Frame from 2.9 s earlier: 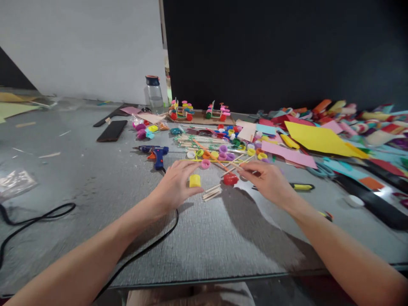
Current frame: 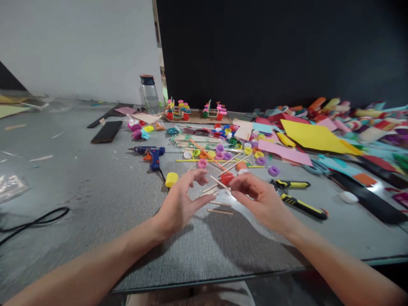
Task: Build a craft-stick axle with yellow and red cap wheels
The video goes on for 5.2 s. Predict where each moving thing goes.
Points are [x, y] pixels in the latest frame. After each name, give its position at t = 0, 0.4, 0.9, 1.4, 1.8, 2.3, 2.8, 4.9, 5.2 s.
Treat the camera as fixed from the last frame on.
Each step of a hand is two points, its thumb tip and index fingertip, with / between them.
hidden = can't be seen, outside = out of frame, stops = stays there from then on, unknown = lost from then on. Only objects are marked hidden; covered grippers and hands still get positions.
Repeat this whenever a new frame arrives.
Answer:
blue hot glue gun: [152, 153] [152, 153] [152, 153] [152, 153] [152, 153] [152, 153] [152, 153] hidden [248, 128]
short wooden stick: [219, 182] [210, 180] [204, 178] [191, 160] [191, 159] [192, 161] [192, 161] [88, 139] [166, 151]
short wooden stick: [220, 204] [220, 204] [220, 204] [220, 204] [218, 205] [219, 203] [214, 202] [205, 194] [205, 194]
short wooden stick: [221, 212] [221, 212] [221, 212] [221, 212] [221, 212] [221, 212] [212, 207] [205, 196] [205, 196]
left hand: [213, 194]/[208, 173] [213, 199]/[210, 169] [215, 201]/[208, 165] [201, 174]/[191, 143] [202, 173]/[190, 143] [201, 175]/[192, 145] [201, 174]/[192, 144] [125, 158]/[63, 104] [179, 166]/[160, 128]
right hand: [231, 190]/[231, 189] [212, 195]/[211, 186] [204, 197]/[213, 202] [221, 208]/[219, 198] [218, 201]/[219, 203] [205, 182]/[209, 185] [221, 206]/[223, 209] unknown

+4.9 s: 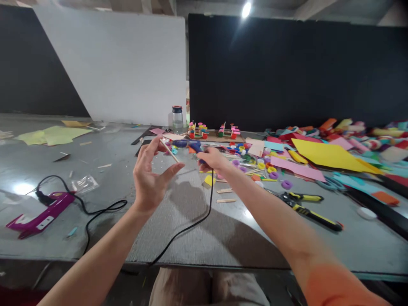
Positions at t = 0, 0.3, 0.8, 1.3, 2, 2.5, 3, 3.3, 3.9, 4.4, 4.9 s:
blue hot glue gun: hidden [266, 146] [264, 155] [261, 161] [261, 166] [257, 176] stops
short wooden stick: [170, 152] [204, 161] [211, 176] [214, 179] [216, 180] [220, 182] stops
left hand: [185, 164]/[164, 135] [211, 172]/[202, 146] [217, 187]/[214, 162] [220, 192]/[214, 163] [221, 191]/[216, 165] [225, 198]/[221, 166] [226, 201]/[222, 167] stops

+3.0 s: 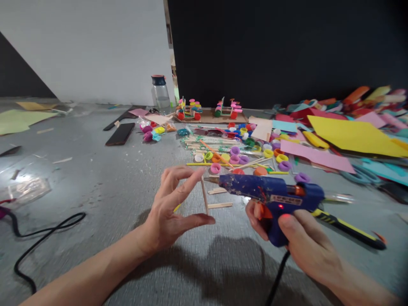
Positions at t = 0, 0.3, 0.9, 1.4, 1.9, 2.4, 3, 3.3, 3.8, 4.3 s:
short wooden stick: [205, 196] [206, 197] [204, 197] [202, 194] [203, 196] [202, 194] [200, 192] [200, 192] [199, 190] [198, 189]
left hand: [214, 219]/[206, 169] [215, 221]/[207, 168] [214, 220]/[204, 169] [213, 219]/[201, 166] [213, 222]/[203, 169] [213, 219]/[204, 168] [212, 217]/[199, 166] [212, 216]/[199, 164] [211, 215]/[198, 163] [210, 215]/[195, 162]
right hand: [273, 211]/[254, 227] [275, 213]/[258, 230] [275, 215]/[258, 231] [270, 214]/[259, 233] [272, 215]/[256, 230] [273, 216]/[256, 233] [272, 217]/[260, 235] stops

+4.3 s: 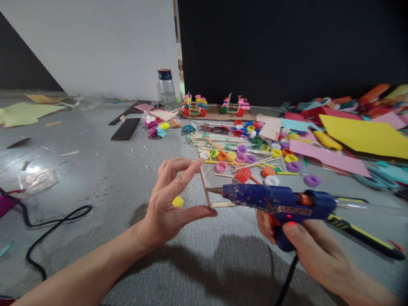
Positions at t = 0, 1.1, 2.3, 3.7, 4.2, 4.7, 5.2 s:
blue hot glue gun: [281, 201] [281, 203] [282, 204] [281, 204] [282, 207] [283, 208] [284, 210]
short wooden stick: [205, 187] [203, 185] [201, 184] [201, 185] [200, 184] stops
right hand: [280, 221]/[269, 238] [280, 223]/[272, 242] [282, 224]/[272, 241] [282, 223]/[273, 241] [280, 226]/[273, 240] [281, 229]/[275, 243] [282, 230]/[274, 244]

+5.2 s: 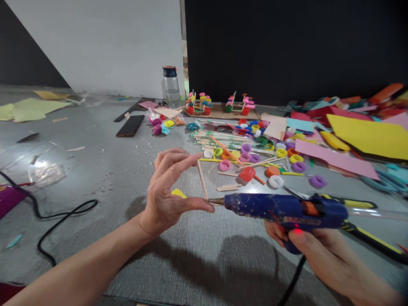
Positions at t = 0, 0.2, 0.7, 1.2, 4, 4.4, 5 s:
blue hot glue gun: [289, 209] [288, 208] [289, 206] [291, 205] [299, 199] [297, 201] [295, 201]
short wooden stick: [203, 180] [203, 181] [209, 189] [210, 190] [217, 196] stops
left hand: [215, 212]/[204, 155] [216, 214]/[204, 155] [221, 223]/[214, 161] [222, 225]/[216, 162] [225, 232]/[222, 167] [225, 227]/[221, 165] [226, 228]/[224, 166]
right hand: [286, 229]/[278, 243] [286, 228]/[278, 242] [286, 225]/[278, 240] [290, 220]/[278, 237] [293, 217]/[276, 237] stops

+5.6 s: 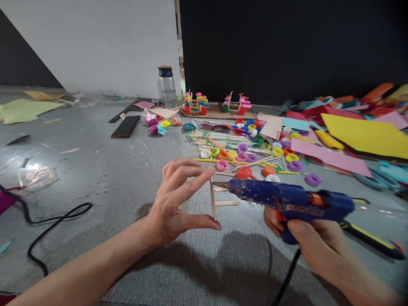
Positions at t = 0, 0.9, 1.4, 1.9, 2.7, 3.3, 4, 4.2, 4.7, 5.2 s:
blue hot glue gun: [291, 199] [290, 200] [290, 202] [289, 203] [288, 206] [289, 209] [289, 212] [289, 213] [290, 215] hidden
short wooden stick: [213, 198] [213, 197] [210, 193] [209, 191] [206, 187] [204, 185] [202, 185] stops
left hand: [224, 230]/[220, 169] [223, 231]/[221, 169] [220, 226]/[215, 164] [219, 223]/[213, 162] [217, 220]/[208, 158] [216, 220]/[207, 159] [214, 221]/[204, 158] [214, 221]/[202, 158] [214, 217]/[201, 160] [213, 218]/[200, 161]
right hand: [288, 217]/[273, 232] [286, 219]/[273, 230] [287, 218]/[271, 230] [286, 221]/[279, 236] [285, 223]/[277, 236] [285, 228]/[277, 236] [283, 232]/[277, 240] [282, 232]/[278, 244] [283, 236]/[278, 245] unknown

